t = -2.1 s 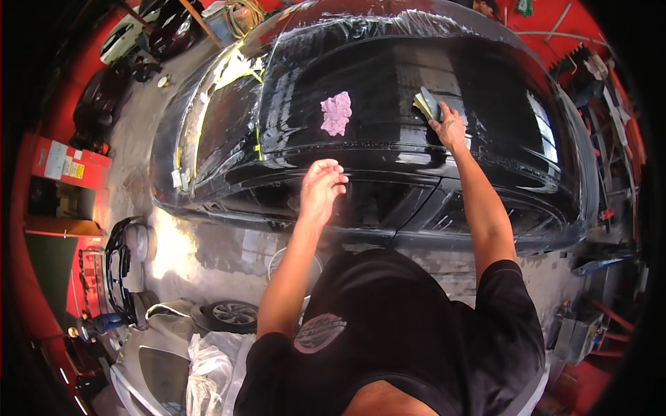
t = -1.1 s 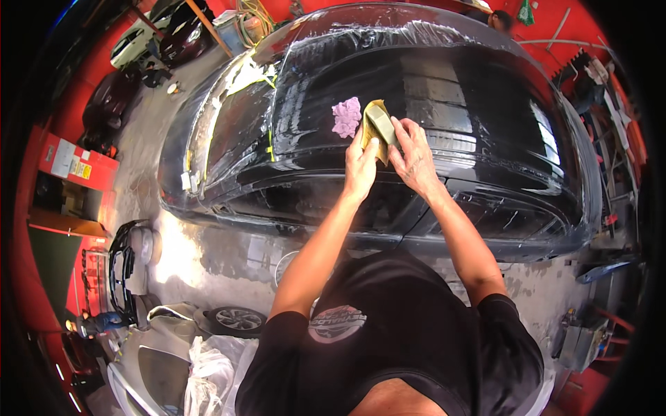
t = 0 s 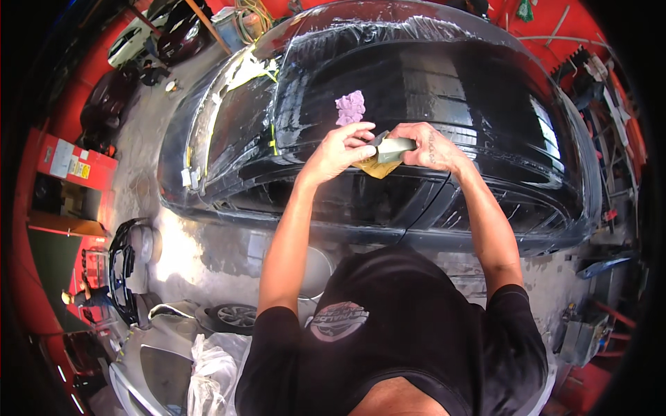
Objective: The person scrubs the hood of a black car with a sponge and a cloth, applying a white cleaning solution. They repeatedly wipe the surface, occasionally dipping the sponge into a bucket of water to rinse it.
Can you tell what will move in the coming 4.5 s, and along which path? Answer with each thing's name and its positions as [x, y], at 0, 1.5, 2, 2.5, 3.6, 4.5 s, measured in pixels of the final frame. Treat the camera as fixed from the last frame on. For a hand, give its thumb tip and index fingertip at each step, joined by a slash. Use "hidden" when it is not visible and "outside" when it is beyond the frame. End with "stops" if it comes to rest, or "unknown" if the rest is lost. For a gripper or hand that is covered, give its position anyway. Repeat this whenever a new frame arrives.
pale green sanding sponge block: [395, 149] [386, 115] [397, 112] [376, 110] hidden [422, 103]
yellow-backed grey sandpaper sheet: [377, 163] [389, 89] [385, 90] [378, 104] hidden hidden
left hand: [370, 148]/[369, 127] [371, 126]/[372, 111] [389, 130]/[387, 111] [380, 132]/[360, 111] outside/[224, 208] [379, 115]/[369, 97]
right hand: [406, 157]/[390, 142] [384, 136]/[394, 110] [399, 136]/[401, 110] [389, 149]/[384, 114] [389, 123]/[385, 104] [427, 116]/[427, 95]

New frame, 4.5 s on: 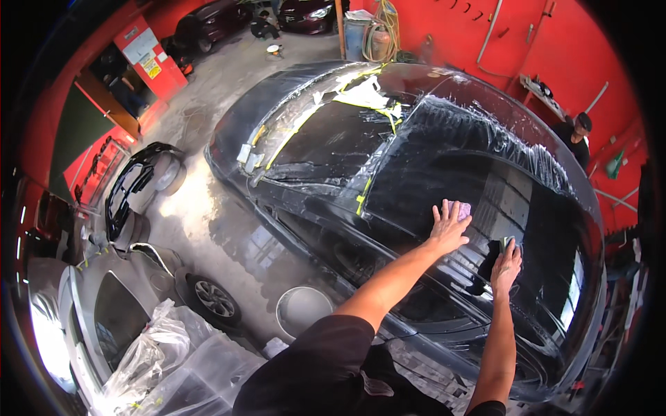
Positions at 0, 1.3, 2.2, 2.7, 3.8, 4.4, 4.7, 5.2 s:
pink cloth: [462, 211] hidden [484, 145] [442, 135] [446, 130] [438, 122] [435, 124] [432, 124]
pale green sanding sponge block: [507, 244] hidden hidden [490, 133] [494, 138] [491, 133] [488, 162] [484, 156]
left hand: [471, 238]/[473, 215] [316, 325]/[313, 324] [487, 152]/[486, 148] [452, 148]/[445, 134] [446, 146]/[446, 134] [442, 133]/[436, 120] [440, 136]/[437, 126] [434, 133]/[433, 123]

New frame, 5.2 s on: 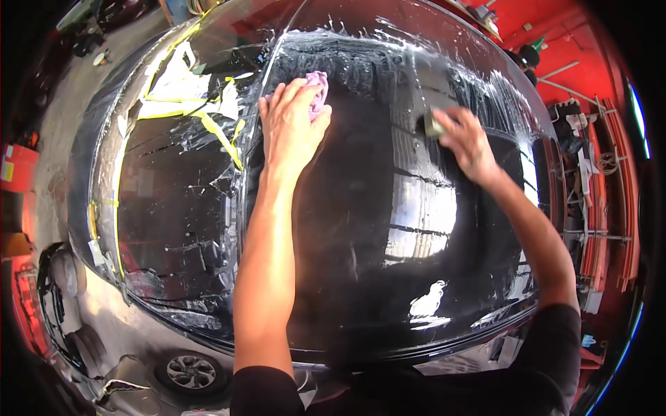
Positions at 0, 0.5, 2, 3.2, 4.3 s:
pink cloth: [315, 92] [313, 88] [291, 85] [291, 89] [282, 86]
pale green sanding sponge block: [434, 125] [451, 132] [494, 133] [498, 95] [492, 126]
left hand: [327, 110]/[318, 89] [322, 106]/[313, 86] [303, 97]/[288, 78] [303, 101]/[289, 82] [291, 100]/[281, 81]
right hand: [446, 136]/[436, 111] [459, 141]/[451, 116] [497, 147]/[495, 125] [505, 110]/[507, 96] [493, 135]/[493, 114]

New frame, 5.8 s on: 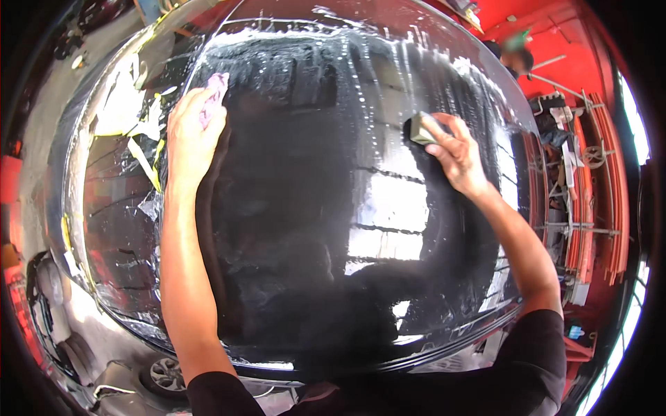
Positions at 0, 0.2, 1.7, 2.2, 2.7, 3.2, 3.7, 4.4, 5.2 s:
pink cloth: [213, 96] [235, 87] [240, 83] [237, 86] [219, 91] [207, 94] [199, 94] [188, 97] [177, 103]
pale green sanding sponge block: [423, 129] [421, 43] [371, 39] [419, 49] [439, 63] [449, 79] [464, 96] [494, 171] [464, 114]
left hand: [218, 109]/[208, 90] [238, 104]/[229, 84] [246, 103]/[240, 83] [246, 103]/[239, 82] [231, 104]/[222, 84] [225, 105]/[217, 85] [219, 105]/[211, 87] [202, 107]/[196, 89] [190, 112]/[184, 95]
right hand: [426, 131]/[419, 105] [422, 58]/[419, 38] [380, 45]/[380, 26] [426, 56]/[426, 37] [448, 78]/[448, 59] [458, 95]/[459, 77] [474, 112]/[476, 92] [496, 184]/[497, 163] [465, 127]/[467, 104]

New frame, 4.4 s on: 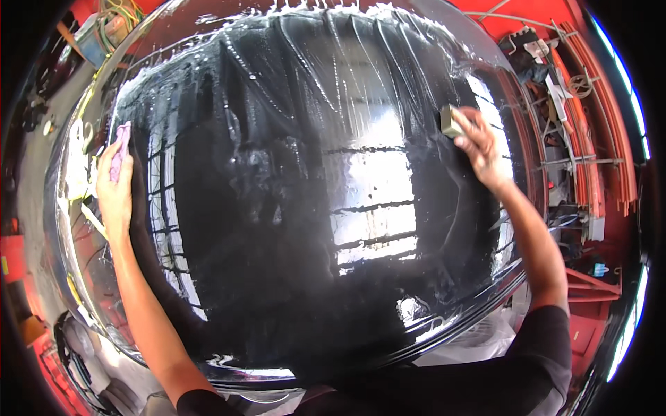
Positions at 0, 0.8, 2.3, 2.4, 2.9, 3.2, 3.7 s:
pink cloth: [121, 149] [114, 158] [145, 134] [152, 122] [235, 117] [231, 138] [231, 138]
pale green sanding sponge block: [451, 122] [393, 66] hidden hidden [377, 85] [279, 232] [170, 314]
yellow-backed grey sandpaper sheet: hidden hidden hidden hidden hidden [283, 238] [184, 324]
left hand: [126, 157]/[119, 143] [118, 166]/[111, 152] [143, 155]/[133, 142] [148, 144]/[138, 131] [248, 159]/[223, 125] [226, 245]/[201, 190] [168, 301]/[138, 290]
right hand: [457, 136]/[450, 111] [400, 80]/[393, 53] unknown

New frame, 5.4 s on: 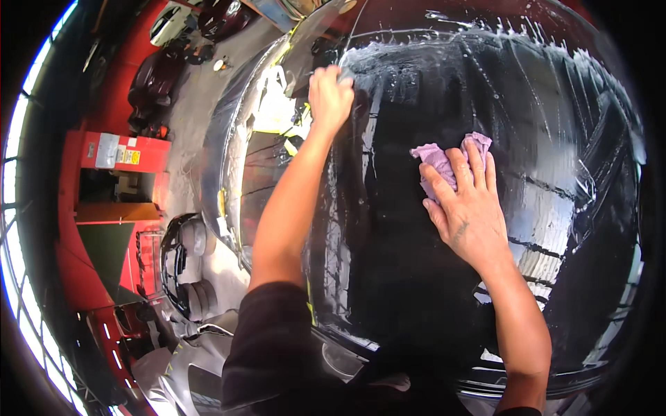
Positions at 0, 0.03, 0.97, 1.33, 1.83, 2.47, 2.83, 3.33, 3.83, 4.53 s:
pink cloth: [445, 164] [442, 165] [458, 164] [458, 161] [460, 164] [446, 165] [454, 164] stops
pale green sanding sponge block: [344, 76] [340, 64] [364, 131] [358, 121] [346, 117] [348, 60] [360, 120] [367, 127] [381, 127] [396, 43]
yellow-backed grey sandpaper sheet: [344, 77] [340, 65] [365, 131] [359, 121] [347, 117] [349, 60] [361, 120] [368, 127] [382, 127] hidden
left hand: [354, 96]/[347, 86] [352, 75]/[345, 67] [363, 137]/[361, 121] [364, 120]/[357, 107] [347, 115]/[344, 101] [350, 65]/[346, 56] [363, 115]/[360, 102] [369, 120]/[365, 106] [379, 126]/[375, 112] [396, 53]/[387, 44]
right hand: [439, 199]/[436, 166] [437, 199]/[434, 167] [447, 200]/[445, 166] [449, 196]/[447, 163] [445, 197]/[443, 165] [437, 199]/[432, 164] [444, 198]/[443, 165] [444, 197]/[442, 165] [448, 189]/[445, 161] [447, 190]/[439, 161]

